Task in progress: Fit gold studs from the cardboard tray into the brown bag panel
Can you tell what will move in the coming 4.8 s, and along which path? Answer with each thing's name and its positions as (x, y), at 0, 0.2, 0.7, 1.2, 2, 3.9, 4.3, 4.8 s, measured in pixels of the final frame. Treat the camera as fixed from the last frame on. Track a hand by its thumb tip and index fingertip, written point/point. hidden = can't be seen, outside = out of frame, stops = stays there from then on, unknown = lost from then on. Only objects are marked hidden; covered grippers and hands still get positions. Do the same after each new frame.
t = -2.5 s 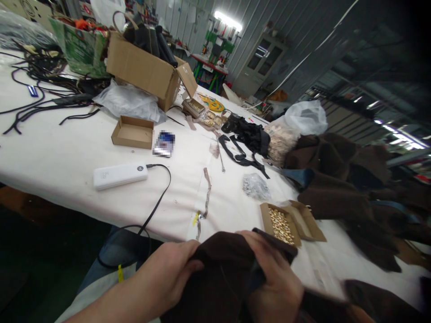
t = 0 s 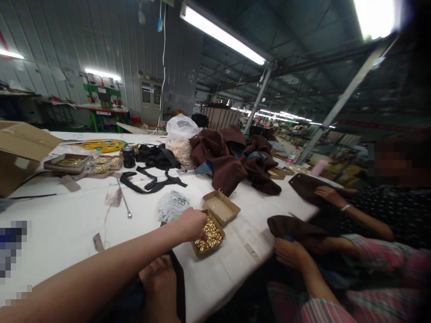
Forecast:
brown bag panel: (138, 301) (140, 299) (137, 312) (133, 282) outside outside outside outside
gold stud: hidden hidden (209, 216) (204, 218) outside hidden hidden hidden
left hand: (205, 236)/(201, 230) (206, 241)/(201, 234) (204, 227)/(202, 225) (199, 224)/(205, 225) outside outside outside (69, 310)/(60, 284)
right hand: (135, 270)/(136, 279) (165, 258)/(162, 259) (256, 221)/(254, 234) (217, 223)/(219, 228) outside outside (60, 304)/(35, 307) (24, 284)/(32, 286)

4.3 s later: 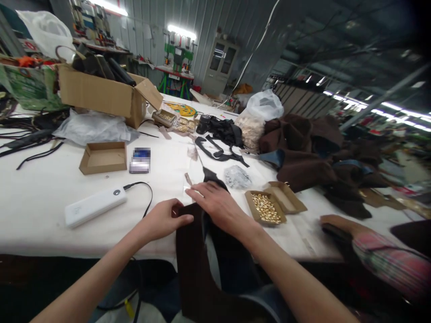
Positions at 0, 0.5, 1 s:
brown bag panel: (199, 265) (209, 256) (206, 248)
left hand: (195, 215)/(185, 211) (198, 205)/(186, 191) (184, 209)/(186, 204)
right hand: (199, 199)/(187, 195) (185, 180)/(185, 184) (208, 226)/(210, 204)

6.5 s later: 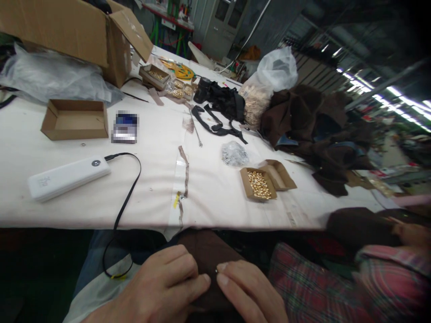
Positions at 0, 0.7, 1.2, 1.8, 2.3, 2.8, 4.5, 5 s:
brown bag panel: (205, 265) (234, 233) (229, 231) (224, 230) (233, 252) (221, 263) (258, 230) (214, 215)
gold stud: hidden hidden hidden (277, 171) (224, 212) (222, 220) hidden hidden
left hand: (203, 297)/(210, 291) (246, 186)/(239, 180) (262, 189)/(259, 181) (273, 174)/(271, 178) (228, 209)/(222, 208) (221, 221)/(228, 219) (216, 200)/(230, 197) (209, 192)/(208, 189)
right hand: (235, 303)/(223, 287) (245, 204)/(243, 198) unknown

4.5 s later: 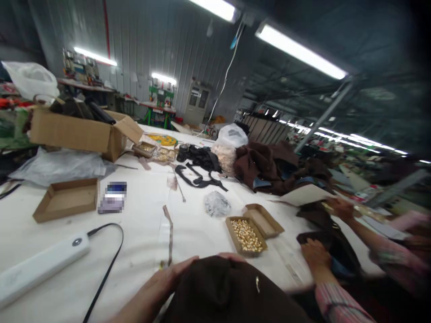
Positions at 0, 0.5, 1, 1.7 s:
brown bag panel: (222, 292) (194, 282) (187, 281) (203, 287)
left hand: (180, 264)/(200, 257) (185, 254)/(188, 249) (203, 237)/(181, 217) (176, 236)/(177, 234)

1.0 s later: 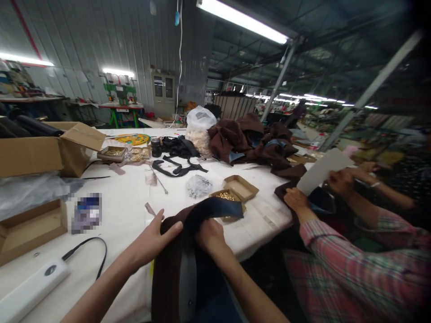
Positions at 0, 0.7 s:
brown bag panel: (178, 265) (192, 264)
left hand: (180, 221)/(162, 211) (161, 230)/(162, 228)
right hand: (197, 229)/(198, 228) (197, 217)/(205, 220)

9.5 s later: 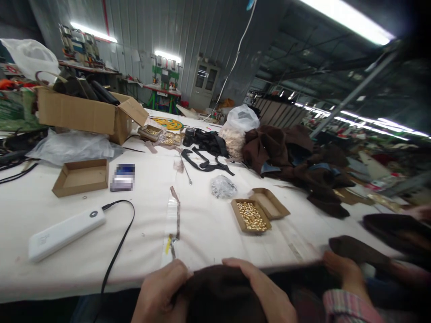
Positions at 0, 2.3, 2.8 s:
brown bag panel: (215, 296) (214, 305) (212, 293)
left hand: (187, 281)/(192, 295) (187, 309)/(195, 301) (196, 300)/(201, 295)

